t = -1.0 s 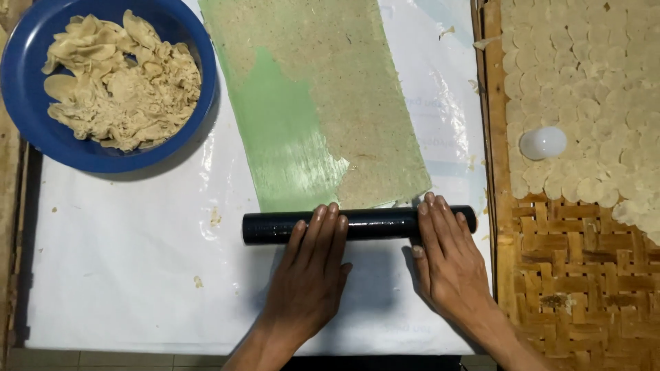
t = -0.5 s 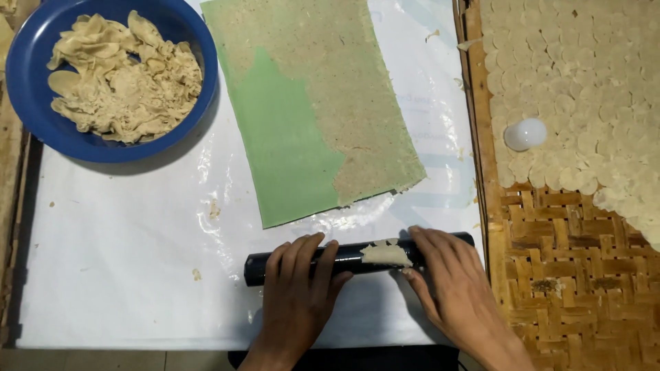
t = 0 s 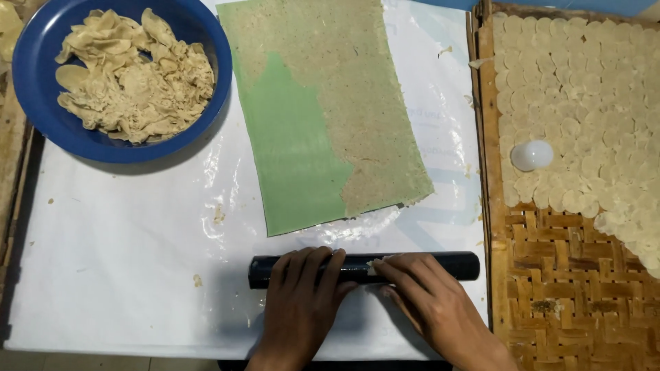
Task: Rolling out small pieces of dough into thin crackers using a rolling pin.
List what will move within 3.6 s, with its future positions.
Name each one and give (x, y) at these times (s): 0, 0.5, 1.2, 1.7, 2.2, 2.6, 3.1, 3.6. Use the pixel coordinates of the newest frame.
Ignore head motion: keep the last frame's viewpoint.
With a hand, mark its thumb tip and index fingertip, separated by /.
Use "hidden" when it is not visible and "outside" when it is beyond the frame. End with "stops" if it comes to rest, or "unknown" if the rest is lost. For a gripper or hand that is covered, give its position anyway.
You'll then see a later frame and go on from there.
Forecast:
black rolling pin: (364, 269) (364, 267) (368, 270) (363, 278) (337, 238) (240, 180) (245, 182) (246, 183)
small beige dough scrap: (374, 267) (386, 222) (339, 170) stops
left hand: (355, 282)/(341, 250) (357, 282)/(343, 248) (352, 287)/(346, 248) (345, 291)/(340, 256) (314, 267)/(293, 231) (260, 260)/(242, 241) stops
right hand: (382, 293)/(377, 263) (387, 224)/(375, 212) (379, 159)/(356, 138) (423, 115)/(424, 111) (463, 139)/(458, 134) (433, 203)/(427, 197) (425, 204)/(408, 205) (412, 204)/(399, 209)

